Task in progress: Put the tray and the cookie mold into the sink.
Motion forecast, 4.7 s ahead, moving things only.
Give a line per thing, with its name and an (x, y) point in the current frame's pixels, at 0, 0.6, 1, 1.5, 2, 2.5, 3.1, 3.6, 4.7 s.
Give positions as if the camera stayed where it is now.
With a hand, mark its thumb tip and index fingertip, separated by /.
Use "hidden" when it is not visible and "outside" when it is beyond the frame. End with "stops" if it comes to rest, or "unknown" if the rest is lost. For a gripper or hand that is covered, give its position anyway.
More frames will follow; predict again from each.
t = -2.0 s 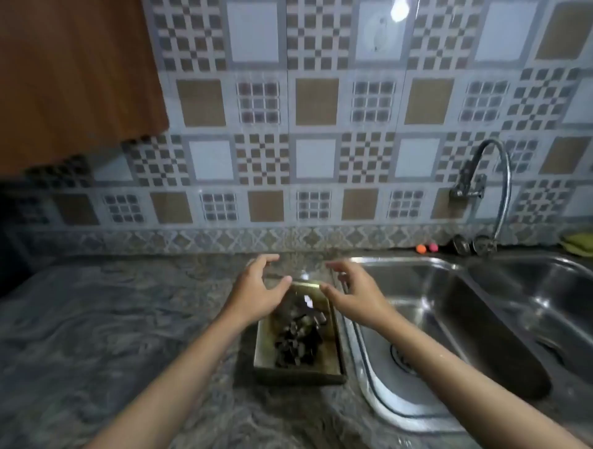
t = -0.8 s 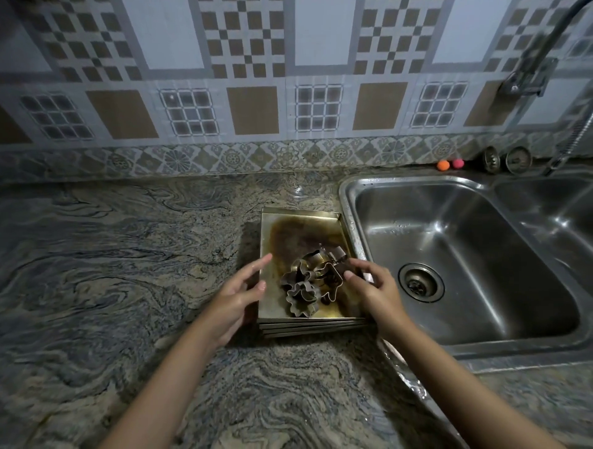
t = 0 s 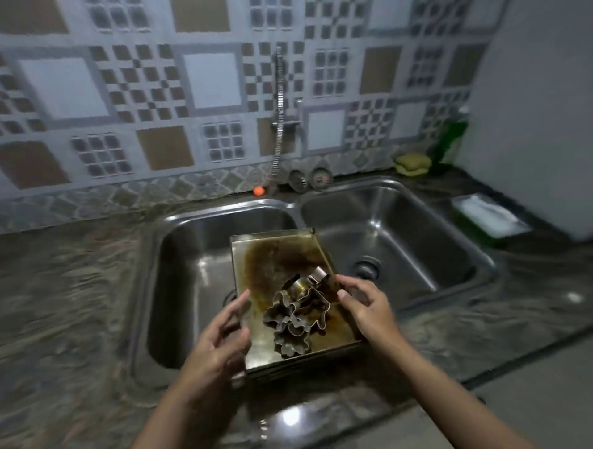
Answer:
stained metal baking tray: (289, 296) (388, 235) (370, 235) (360, 250) stops
stack of stained baking trays: (304, 368) (412, 272) (393, 265) (382, 277) hidden hidden hidden hidden hidden
bunch of metal cookie molds: (296, 313) (393, 246) (374, 246) (366, 262) (375, 257) (375, 262) (375, 258) (393, 294) (398, 300)
left hand: (259, 348)/(252, 293) (385, 250)/(363, 230) (352, 255)/(348, 235) (346, 273)/(342, 253) (367, 254)/(355, 248) (396, 271)/(360, 250) (390, 266)/(368, 252) (394, 299)/(388, 280) (359, 270)/(349, 261)
right hand: (336, 294)/(333, 278) (425, 241)/(417, 227) (405, 243)/(396, 229) (394, 257)/(385, 245) (382, 250)/(376, 233) (395, 273)/(367, 242) (386, 261)/(374, 241) (415, 291)/(395, 274) (403, 278)/(401, 270)

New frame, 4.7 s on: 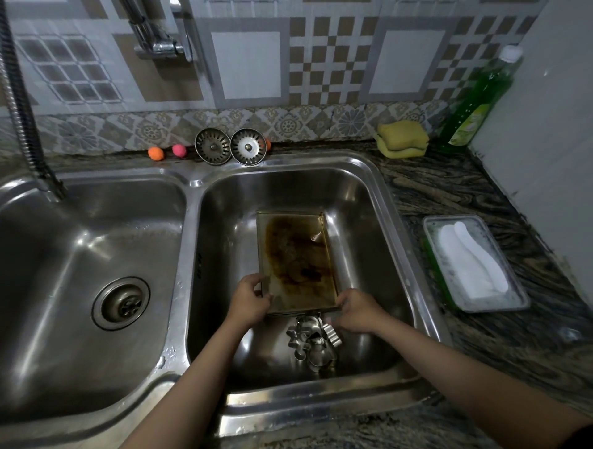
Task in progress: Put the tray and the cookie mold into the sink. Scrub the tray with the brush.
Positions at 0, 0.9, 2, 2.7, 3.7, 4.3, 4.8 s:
stained metal baking tray: (296, 261) (297, 255) (317, 248) (317, 242) (325, 240) (304, 252) (269, 216)
white scrub brush with green bristles: (471, 260) (471, 260) (464, 256) (318, 275) (293, 261) (327, 226) (310, 235)
left hand: (272, 294)/(267, 275) (274, 276)/(271, 246) (267, 255)/(278, 237) (276, 270)/(282, 254) (263, 259)/(267, 249) (258, 256)/(264, 250) (229, 224)/(236, 213)
right hand: (325, 320)/(333, 302) (322, 267)/(327, 254) (475, 249)/(467, 219) (303, 281)/(319, 224) (278, 269)/(298, 215) (316, 219)/(347, 189) (301, 228)/(327, 202)

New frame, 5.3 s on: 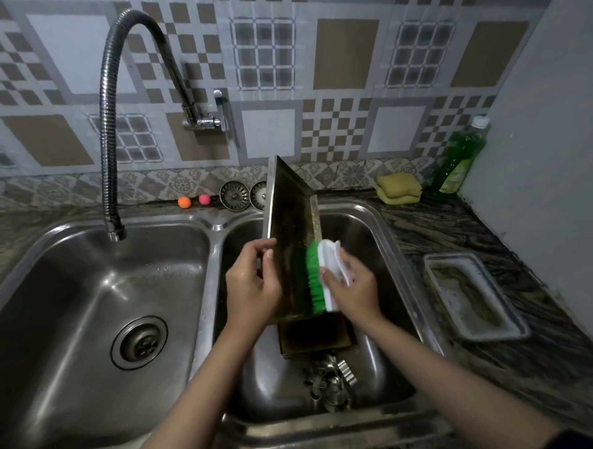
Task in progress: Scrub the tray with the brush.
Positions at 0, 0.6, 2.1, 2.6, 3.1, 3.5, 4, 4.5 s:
stained metal baking tray: (292, 243) (312, 254) (314, 249) (300, 258) (326, 281) (330, 290) (340, 312) (338, 294)
white scrub brush with green bristles: (327, 276) (343, 251) (308, 248) (386, 258) (376, 267) (353, 275) (360, 264) (335, 250)
left hand: (267, 251)/(274, 242) (288, 266)/(294, 252) (274, 258)/(281, 249) (246, 279)/(250, 271) (284, 272)/(287, 267) (309, 256)/(337, 254) (311, 300)/(305, 267) (308, 286)/(301, 250)
right hand: (322, 270)/(333, 247) (335, 246)/(350, 228) (298, 249)/(320, 214) (367, 272)/(370, 242) (358, 283)/(353, 264) (332, 296)/(331, 281) (347, 258)/(361, 232) (325, 247)/(344, 215)

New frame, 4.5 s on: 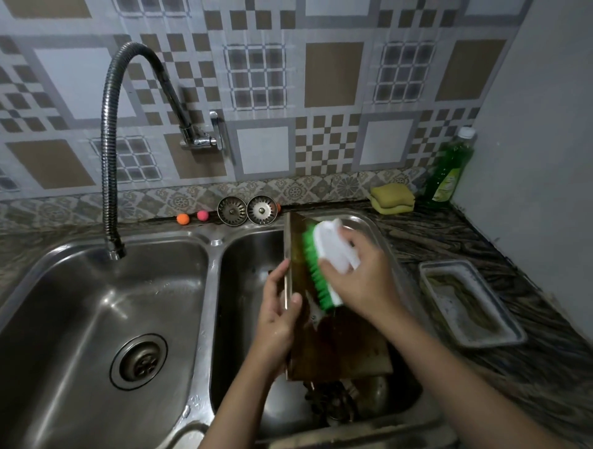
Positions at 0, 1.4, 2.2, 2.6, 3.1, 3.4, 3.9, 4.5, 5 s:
stained metal baking tray: (334, 305) (297, 287) (320, 303) (322, 320) (222, 312) (123, 324) (147, 348) stops
stained metal baking tray: (315, 352) (315, 352) (315, 352) (315, 352) (315, 352) (315, 352) (315, 352) (302, 310) (326, 294)
white scrub brush with green bristles: (329, 262) (352, 284) (365, 253) (378, 261) (340, 280) (317, 301) (323, 313) (350, 313) (407, 280)
left hand: (304, 298)/(296, 263) (279, 284)/(266, 252) (323, 317)/(323, 283) (274, 308)/(286, 297) (167, 317)/(173, 297) (61, 332)/(72, 312) (112, 316)/(118, 306) (295, 320)/(292, 317) (299, 299)/(302, 282)
right hand: (320, 259)/(337, 228) (344, 288)/(348, 258) (337, 258)/(338, 244) (364, 261)/(362, 246) (329, 271)/(350, 282) (306, 302)/(336, 305) (317, 326)/(342, 322) (343, 326)/(373, 326) (396, 294)/(430, 301)

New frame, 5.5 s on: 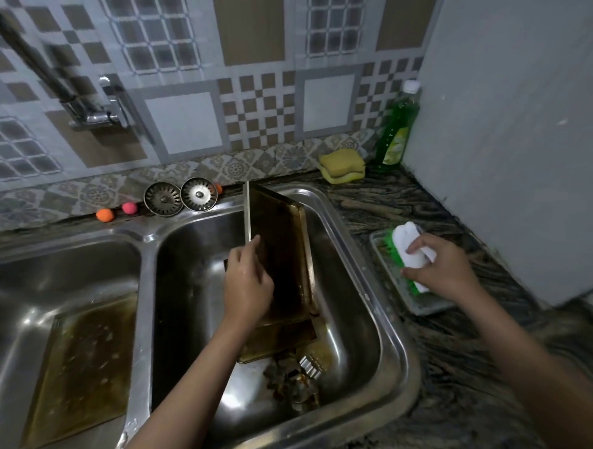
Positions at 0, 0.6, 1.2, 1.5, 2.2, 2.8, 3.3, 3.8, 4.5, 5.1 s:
stained metal baking tray: (280, 255) (273, 280) (276, 296) (237, 287) (227, 262) (225, 273) (252, 284) (232, 267) (242, 273) (275, 302)
white scrub brush with green bristles: (409, 257) (324, 263) (275, 239) (263, 266) (209, 270) (252, 244) (248, 236) (225, 275) (294, 241) (301, 267)
left hand: (259, 267)/(256, 235) (234, 279)/(236, 261) (217, 294)/(217, 284) (183, 292)/(181, 282) (177, 275)/(175, 263) (170, 282)/(170, 270) (198, 288)/(199, 277) (197, 280)/(191, 264) (185, 299)/(185, 282) (249, 273)/(264, 263)
right hand: (401, 272)/(407, 254) (313, 275)/(325, 222) (266, 235)/(278, 205) (252, 267)/(261, 230) (201, 278)/(213, 235) (243, 244)/(257, 210) (236, 234)/(255, 200) (214, 277)/(229, 235) (278, 264)/(276, 239) (284, 281)/(271, 272)

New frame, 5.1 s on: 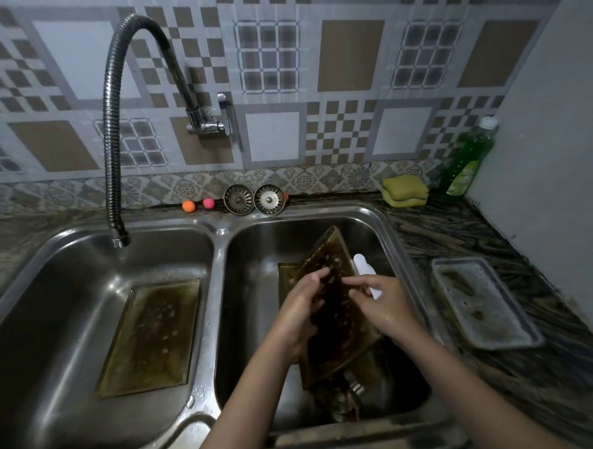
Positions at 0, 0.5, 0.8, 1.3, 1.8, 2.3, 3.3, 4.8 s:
stained metal baking tray: (335, 307) (316, 291) (327, 304) (302, 278) (319, 285) (322, 290) (297, 258) (298, 308)
white scrub brush with green bristles: (367, 278) (340, 285) (349, 288) (350, 269) (332, 223) (300, 243) (312, 320) (349, 237)
left hand: (320, 275)/(333, 268) (319, 279)/(314, 263) (302, 296)/(306, 267) (272, 287)/(273, 256) (281, 279)/(287, 260) (280, 287)/(280, 279) (259, 268)/(256, 264) (255, 303)/(266, 288)
right hand: (348, 288)/(339, 278) (332, 292)/(338, 299) (339, 289)/(357, 268) (340, 269)/(354, 245) (319, 218)/(340, 200) (292, 245)/(308, 218) (297, 335)/(317, 301) (330, 247)/(329, 226)

